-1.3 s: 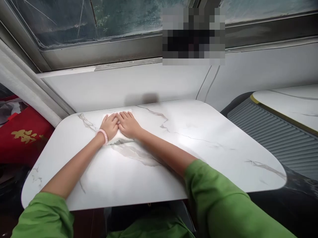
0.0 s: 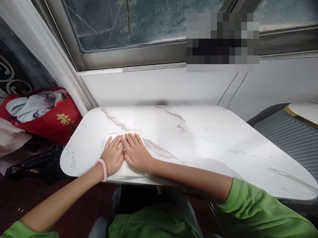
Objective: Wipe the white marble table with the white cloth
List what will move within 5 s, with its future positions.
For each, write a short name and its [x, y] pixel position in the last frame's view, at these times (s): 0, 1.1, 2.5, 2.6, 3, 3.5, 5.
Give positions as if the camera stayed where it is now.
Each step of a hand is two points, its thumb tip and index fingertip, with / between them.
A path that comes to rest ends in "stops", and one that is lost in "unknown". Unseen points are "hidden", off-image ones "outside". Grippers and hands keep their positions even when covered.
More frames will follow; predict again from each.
white cloth: [124, 157] [111, 127] [98, 116] [99, 116] [100, 137] [102, 164] [140, 164]
left hand: [122, 151]/[128, 141] [110, 123]/[113, 117] [99, 113]/[103, 109] [99, 113]/[103, 110] [98, 131]/[102, 125] [100, 160]/[109, 146] [142, 162]/[144, 148]
right hand: [124, 152]/[121, 140] [112, 122]/[109, 116] [100, 112]/[99, 107] [100, 112]/[99, 107] [100, 131]/[98, 123] [101, 161]/[99, 146] [142, 160]/[135, 147]

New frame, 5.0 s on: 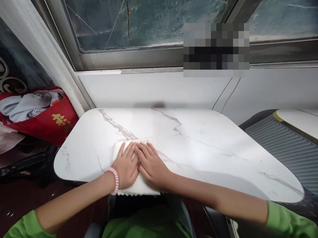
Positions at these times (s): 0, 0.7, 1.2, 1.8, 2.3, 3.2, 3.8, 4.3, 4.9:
white cloth: [136, 167] [139, 115] [147, 131] [164, 153] [158, 115] [184, 162] [185, 126] [176, 113] [230, 163]
left hand: [138, 165]/[141, 151] [141, 110]/[143, 107] [148, 126]/[149, 119] [167, 149]/[167, 137] [160, 110]/[161, 106] [187, 158]/[186, 143] [188, 121]/[188, 114] [181, 109]/[182, 105] [245, 164]/[237, 147]
right hand: [139, 163]/[132, 149] [142, 108]/[139, 107] [149, 122]/[144, 120] [167, 143]/[159, 138] [160, 108]/[156, 108] [189, 151]/[178, 142] [187, 117]/[180, 114] [182, 107]/[175, 104] [245, 157]/[229, 144]

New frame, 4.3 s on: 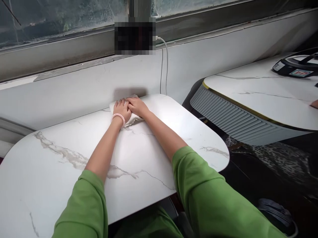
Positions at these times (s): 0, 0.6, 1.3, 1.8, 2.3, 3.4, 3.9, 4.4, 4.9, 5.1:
white cloth: [127, 111] [176, 152] [162, 114] [154, 104] [162, 147] [131, 109] [136, 141] [133, 172] [107, 124] [106, 119]
left hand: [129, 106]/[130, 101] [185, 150]/[178, 133] [166, 109]/[164, 102] [157, 99]/[155, 93] [169, 144]/[164, 129] [132, 104]/[133, 100] [138, 138]/[137, 124] [138, 169]/[135, 149] [107, 117]/[108, 111] [105, 113]/[106, 108]
right hand: [129, 104]/[123, 103] [184, 144]/[170, 134] [165, 106]/[157, 103] [157, 98]/[150, 95] [167, 140]/[156, 131] [133, 102]/[128, 102] [137, 133]/[130, 126] [132, 163]/[124, 153] [106, 115]/[103, 115] [105, 111]/[102, 111]

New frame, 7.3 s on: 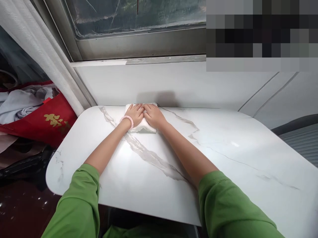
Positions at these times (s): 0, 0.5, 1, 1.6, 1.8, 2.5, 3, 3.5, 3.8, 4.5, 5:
white cloth: [142, 119] [138, 180] [125, 137] [122, 119] [116, 132] [75, 158] [98, 119] [103, 122] [112, 153] [122, 136] [132, 116]
left hand: [142, 113]/[145, 108] [138, 172]/[143, 158] [124, 130]/[129, 122] [122, 114]/[126, 108] [118, 127]/[123, 119] [75, 152]/[82, 141] [100, 113]/[106, 109] [104, 117]/[109, 112] [111, 145]/[116, 134] [121, 130]/[126, 122] [132, 110]/[135, 105]
right hand: [145, 113]/[140, 110] [140, 175]/[134, 157] [126, 128]/[122, 125] [124, 113]/[121, 108] [119, 124]/[117, 118] [73, 149]/[73, 139] [100, 111]/[99, 109] [105, 116]/[102, 112] [114, 143]/[109, 136] [123, 127]/[119, 124] [135, 108]/[131, 107]

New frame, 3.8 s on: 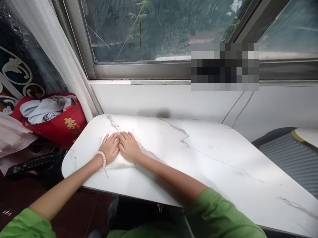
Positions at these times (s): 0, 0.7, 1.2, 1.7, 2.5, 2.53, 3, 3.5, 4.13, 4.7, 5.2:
white cloth: [118, 151] [126, 139] [135, 123] [148, 150] [165, 133] [165, 130] [166, 127] [177, 169] [181, 137] [182, 126] [216, 175]
left hand: [118, 145]/[121, 137] [126, 133]/[130, 127] [135, 118]/[138, 115] [149, 145]/[149, 136] [166, 128]/[167, 122] [166, 126]/[167, 121] [167, 123]/[168, 118] [178, 164]/[179, 151] [183, 133]/[185, 126] [184, 121]/[185, 118] [223, 174]/[216, 158]
right hand: [120, 143]/[116, 137] [128, 131]/[124, 128] [138, 116]/[134, 116] [151, 143]/[144, 136] [167, 126]/[162, 123] [167, 124]/[162, 122] [169, 122]/[163, 119] [181, 161]/[172, 150] [184, 131]/[178, 126] [186, 121]/[181, 118] [222, 168]/[208, 156]

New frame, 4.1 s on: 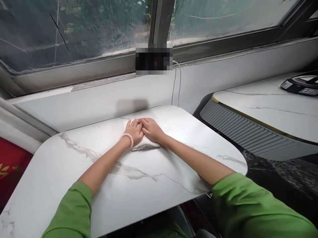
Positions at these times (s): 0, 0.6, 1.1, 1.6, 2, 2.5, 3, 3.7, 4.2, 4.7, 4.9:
white cloth: [142, 135] [141, 122] [175, 163] [189, 150] [163, 116] [177, 122] [208, 156] [155, 117] [153, 122] [159, 170] [155, 173]
left hand: [142, 130]/[143, 123] [141, 118]/[142, 113] [179, 160]/[171, 145] [192, 147]/[188, 134] [165, 111]/[165, 106] [181, 119]/[177, 111] [216, 154]/[209, 139] [157, 113]/[158, 108] [155, 117]/[153, 111] [160, 165]/[160, 150] [154, 164]/[157, 152]
right hand: [142, 128]/[137, 125] [142, 117]/[138, 115] [176, 155]/[164, 147] [190, 140]/[178, 134] [165, 110]/[159, 108] [181, 115]/[172, 112] [213, 149]/[199, 141] [158, 112]/[153, 111] [156, 114]/[150, 113] [161, 161]/[149, 150] [157, 161]/[146, 153]

